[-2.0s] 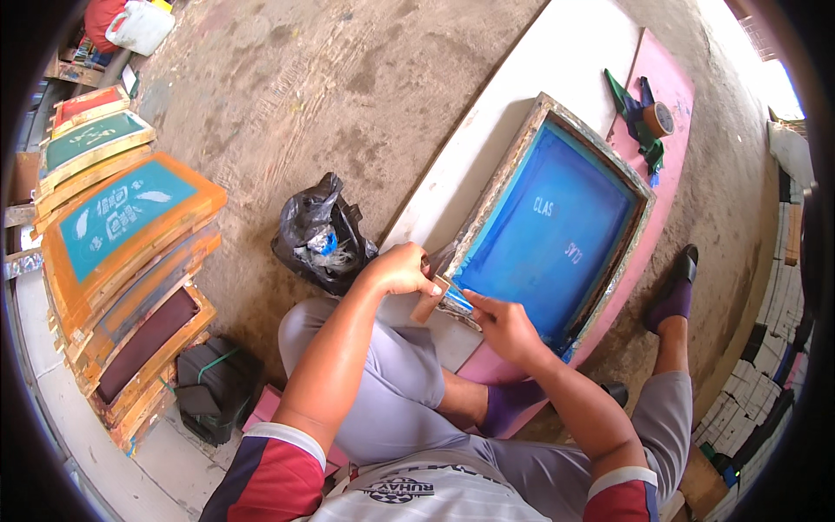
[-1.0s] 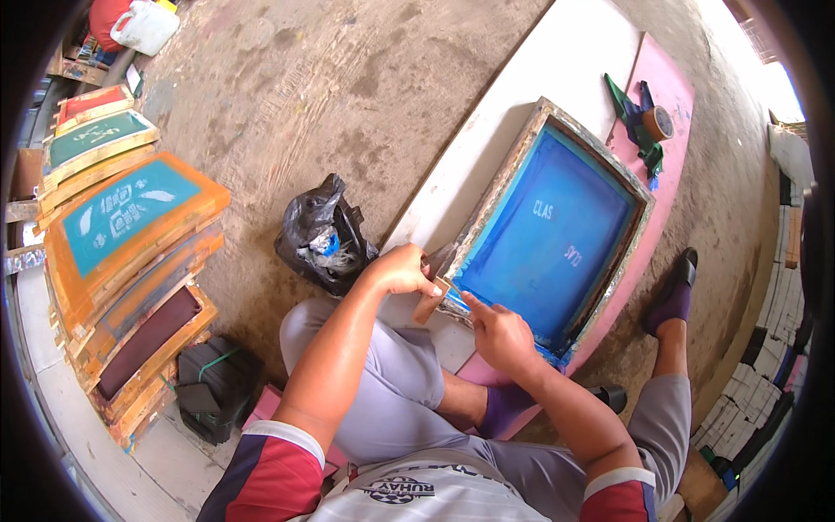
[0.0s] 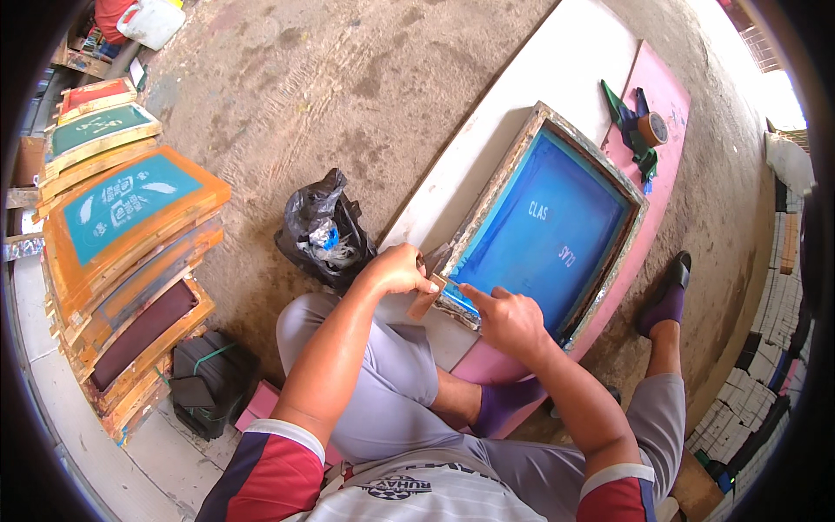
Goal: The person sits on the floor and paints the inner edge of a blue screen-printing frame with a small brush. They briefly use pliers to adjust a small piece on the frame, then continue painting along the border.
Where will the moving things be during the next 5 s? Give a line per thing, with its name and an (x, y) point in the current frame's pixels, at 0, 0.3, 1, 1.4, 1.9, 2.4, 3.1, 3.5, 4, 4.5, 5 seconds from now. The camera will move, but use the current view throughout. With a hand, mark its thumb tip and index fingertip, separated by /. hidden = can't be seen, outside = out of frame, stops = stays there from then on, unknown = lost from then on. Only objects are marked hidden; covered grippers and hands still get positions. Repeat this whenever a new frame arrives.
right hand: (483, 306)/(468, 290) (488, 290)/(468, 279) (489, 303)/(467, 284) (491, 304)/(465, 284) (473, 316)/(463, 294) (473, 308)/(463, 293) (490, 299)/(466, 282) (478, 301)/(464, 286) (487, 307)/(464, 283) (475, 302)/(462, 284) (471, 295)/(460, 285)

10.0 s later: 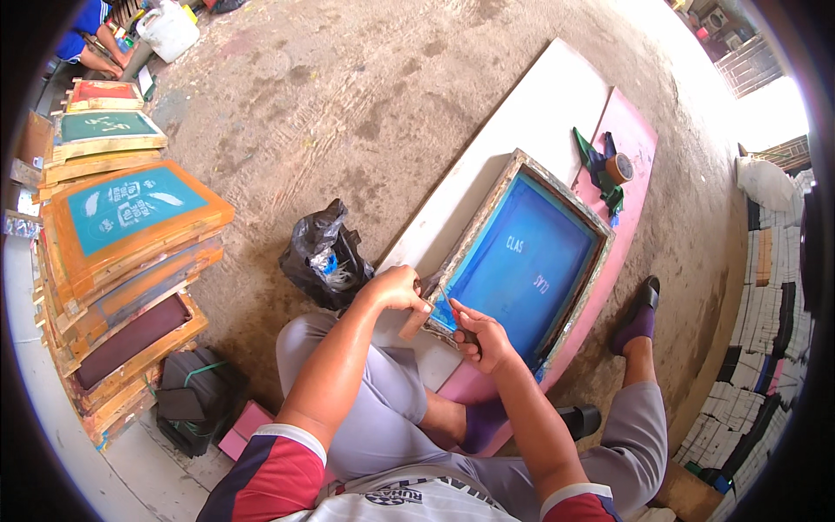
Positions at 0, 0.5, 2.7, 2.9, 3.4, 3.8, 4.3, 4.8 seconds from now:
small screwdriver with red and black handle: (457, 315) (461, 296) (468, 292) stops
metal pliers: (421, 284) (423, 275) (423, 270) (419, 266) stops
left hand: (425, 312)/(412, 297) (430, 299)/(413, 267) (426, 288)/(423, 287) stops
right hand: (461, 316)/(450, 303) (467, 316)/(462, 294) (471, 307)/(466, 289) (470, 304)/(467, 286) (468, 298)/(464, 283) (471, 298)/(464, 277) (470, 296)/(463, 282) (474, 289)/(465, 276)

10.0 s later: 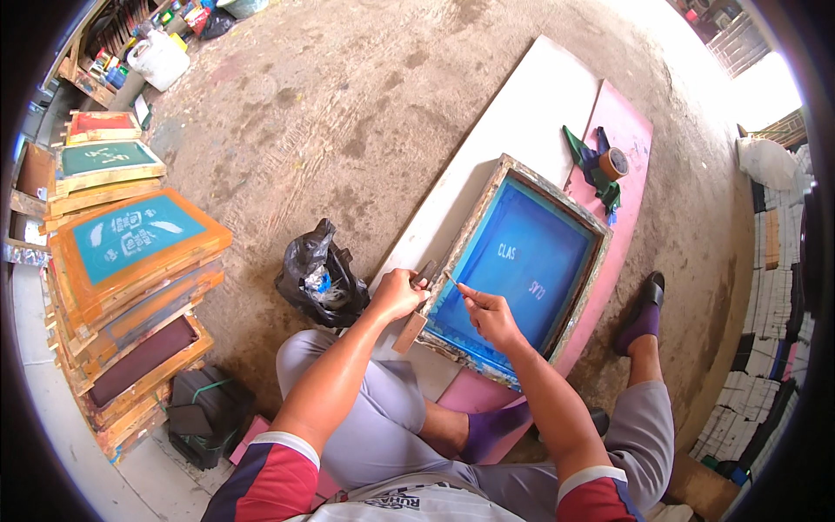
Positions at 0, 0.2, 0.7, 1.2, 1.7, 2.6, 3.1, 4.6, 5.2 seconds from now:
small screwdriver with red and black handle: (463, 291) (461, 287) (466, 295) (468, 282) (469, 284) (467, 281) (466, 283) (468, 273) (476, 269)
right hand: (466, 303)/(462, 286) (467, 300)/(465, 281) (468, 292)/(459, 283) (473, 295)/(469, 280) (470, 291)/(466, 270) (472, 290)/(465, 279) (471, 290)/(463, 279) (473, 283)/(465, 275) (480, 282)/(478, 266)

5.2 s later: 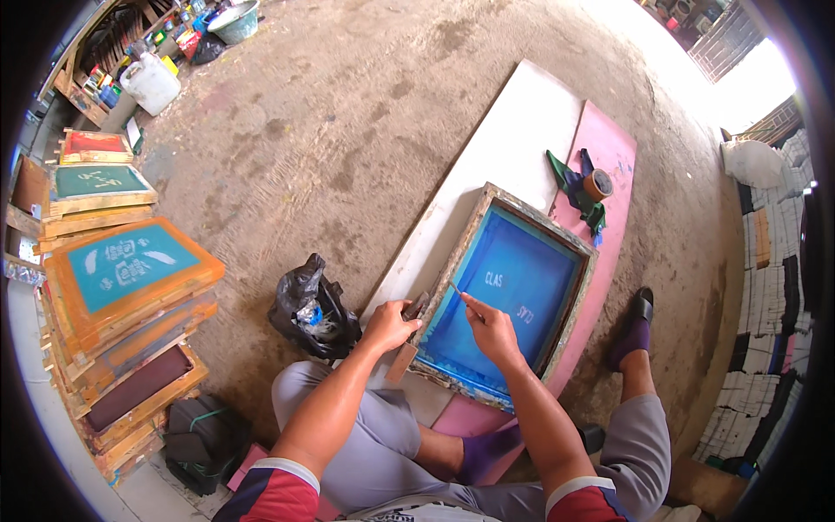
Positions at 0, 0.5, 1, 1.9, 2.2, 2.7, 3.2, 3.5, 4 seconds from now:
right hand: (469, 310)/(466, 295) (462, 312)/(462, 297) (466, 304)/(465, 287) (471, 303)/(467, 288) (471, 300)/(467, 284) (466, 307)/(464, 293) (469, 299)/(465, 289) (473, 293)/(459, 289) (475, 294)/(472, 277)

